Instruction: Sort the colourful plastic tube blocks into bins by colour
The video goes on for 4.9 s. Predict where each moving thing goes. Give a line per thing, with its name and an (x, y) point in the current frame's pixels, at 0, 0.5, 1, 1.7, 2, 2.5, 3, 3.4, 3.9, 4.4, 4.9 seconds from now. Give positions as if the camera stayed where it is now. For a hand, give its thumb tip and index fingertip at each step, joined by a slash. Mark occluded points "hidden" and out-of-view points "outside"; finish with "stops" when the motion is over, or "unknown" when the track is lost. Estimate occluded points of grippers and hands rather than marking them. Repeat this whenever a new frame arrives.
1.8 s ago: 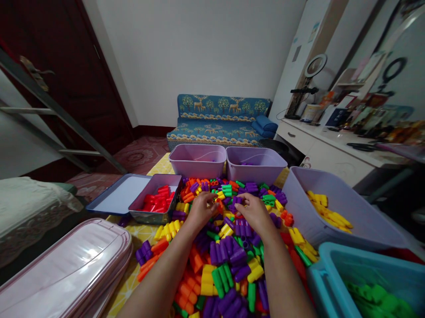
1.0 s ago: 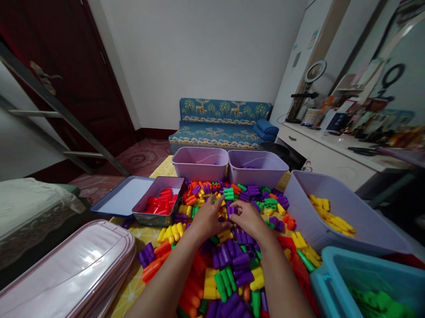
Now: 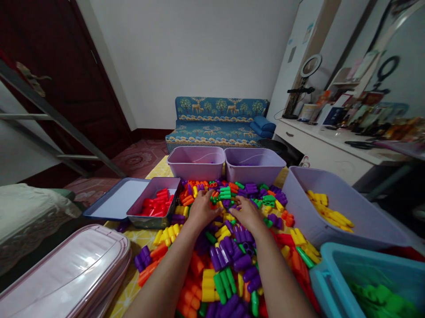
green tube block: hidden hidden (230, 196) (235, 194) (396, 202) hidden hidden hidden hidden hidden hidden
yellow tube block: hidden hidden hidden hidden hidden hidden hidden (220, 198) (223, 199) (225, 201) (339, 190)
orange tube block: hidden hidden hidden hidden hidden hidden (216, 209) (210, 201) (212, 201) (211, 200) hidden
left hand: (221, 209)/(215, 190) (225, 210)/(221, 188) (225, 202)/(222, 193) (221, 197)/(222, 192) (219, 198)/(221, 194) (216, 206)/(209, 203) (230, 218)/(224, 195) (226, 205)/(218, 183) (226, 203)/(222, 193) (223, 199)/(219, 199) (222, 203)/(219, 194)

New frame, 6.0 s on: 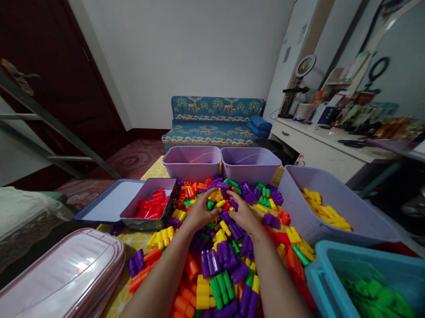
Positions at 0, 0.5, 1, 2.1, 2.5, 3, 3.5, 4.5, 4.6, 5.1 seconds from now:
purple tube block: hidden (222, 189) (224, 192) (232, 166) hidden hidden hidden hidden hidden hidden
red tube block: hidden hidden hidden (232, 205) (232, 205) (234, 203) (224, 201) (151, 190) hidden hidden
left hand: (221, 210)/(218, 189) (223, 205)/(224, 195) (223, 205)/(223, 204) (215, 196)/(217, 194) (212, 203)/(203, 189) (218, 209)/(222, 192) (228, 209)/(227, 204) (151, 185)/(160, 181) (156, 183)/(166, 178) (214, 209)/(219, 195)
right hand: (231, 212)/(226, 190) (224, 200)/(224, 189) (223, 197)/(224, 193) (229, 175)/(228, 175) (233, 198)/(236, 194) (225, 205)/(225, 194) (224, 191)/(221, 189) (237, 190)/(236, 189) (233, 194)/(233, 191) (230, 205)/(227, 200)

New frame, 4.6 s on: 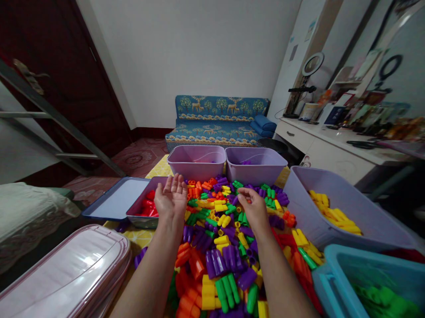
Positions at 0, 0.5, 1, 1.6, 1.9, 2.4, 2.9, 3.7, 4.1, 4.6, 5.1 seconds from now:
green tube block: hidden hidden hidden (226, 209) (227, 207) (245, 188) (424, 302) hidden hidden hidden hidden
red tube block: hidden hidden hidden hidden hidden (228, 217) (228, 217) (231, 205) (229, 209) (178, 180) hidden
left hand: (161, 182)/(172, 176) (219, 208)/(224, 195) (219, 198)/(213, 182) (215, 206)/(213, 208) (219, 217)/(222, 201) (219, 210)/(219, 194) (222, 211)/(218, 196) (219, 206)/(225, 196) (229, 210)/(232, 194) (177, 173)/(179, 176) (209, 191)/(207, 187)
right hand: (238, 194)/(238, 191) (235, 205)/(231, 200) (236, 196)/(235, 193) (242, 194)/(242, 192) (226, 213)/(228, 198) (243, 189)/(241, 192) (391, 227)/(394, 190) (228, 206)/(225, 196) (231, 197)/(230, 202) (236, 193)/(230, 198) (231, 213)/(232, 209)

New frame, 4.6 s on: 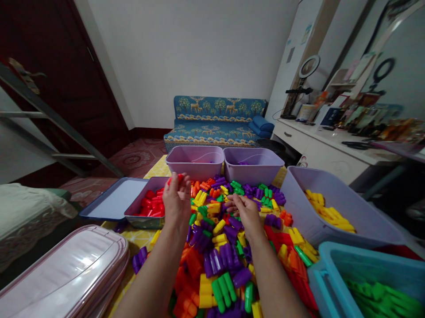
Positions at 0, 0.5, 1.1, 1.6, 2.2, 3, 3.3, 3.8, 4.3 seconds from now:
green tube block: hidden hidden hidden hidden hidden (212, 203) (212, 203) (211, 203) (220, 204)
left hand: (175, 173)/(178, 176) (207, 191)/(205, 187) (214, 221)/(220, 195) (224, 203)/(222, 191) (222, 207)/(222, 184) (208, 202)/(200, 187) (213, 208)/(208, 188) (214, 205)/(215, 195) (222, 200)/(219, 192)
right hand: (234, 192)/(227, 198) (229, 212)/(230, 209) (224, 223)/(221, 200) (222, 210)/(222, 193) (221, 204)/(222, 193) (242, 196)/(244, 192) (233, 208)/(238, 196) (228, 207)/(228, 191) (223, 209)/(220, 194)

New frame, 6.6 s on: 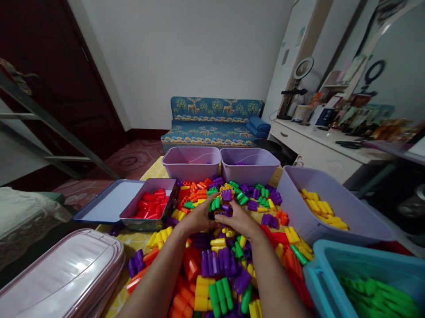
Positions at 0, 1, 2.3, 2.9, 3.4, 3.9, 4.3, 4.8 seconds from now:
purple tube block: (227, 208) (222, 203) (251, 157) hidden hidden hidden hidden hidden
yellow tube block: hidden hidden (224, 200) (224, 200) (226, 200) (227, 201) (230, 199) (303, 189)
green tube block: hidden hidden (210, 201) (215, 207) (214, 203) (217, 206) (217, 202) (211, 214)
left hand: (222, 224)/(221, 195) (223, 209)/(222, 189) (218, 183)/(215, 169) (215, 214)/(214, 194) (215, 211)/(218, 195) (216, 206)/(218, 195) (219, 204)/(217, 196) (209, 210)/(208, 209)
right hand: (217, 216)/(220, 200) (221, 203)/(221, 200) (246, 183)/(248, 176) (222, 215)/(225, 200) (221, 205)/(221, 205) (223, 206)/(224, 208) (223, 198)/(222, 203) (283, 186)/(276, 183)

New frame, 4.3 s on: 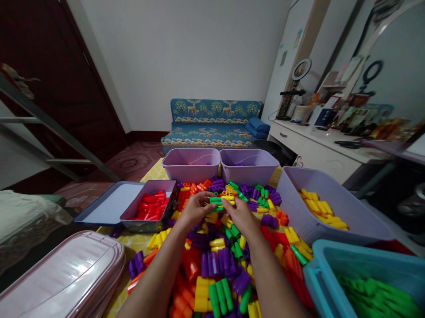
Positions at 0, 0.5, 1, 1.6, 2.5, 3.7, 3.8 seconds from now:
yellow tube block: (229, 200) (300, 190) hidden hidden hidden hidden hidden
green tube block: (216, 203) (211, 215) hidden hidden hidden hidden hidden
orange tube block: hidden (228, 198) (228, 198) (223, 198) (219, 203) stops
left hand: (219, 205)/(216, 197) (209, 211)/(208, 210) (202, 214)/(197, 199) (220, 221)/(216, 194) (217, 219)/(217, 200) (218, 207)/(216, 209) (218, 207)/(216, 209)
right hand: (223, 199)/(222, 204) (281, 187)/(275, 184) (240, 206)/(245, 196) (235, 215)/(230, 197) (225, 210)/(222, 196) (222, 206)/(220, 202) (223, 205)/(221, 203)

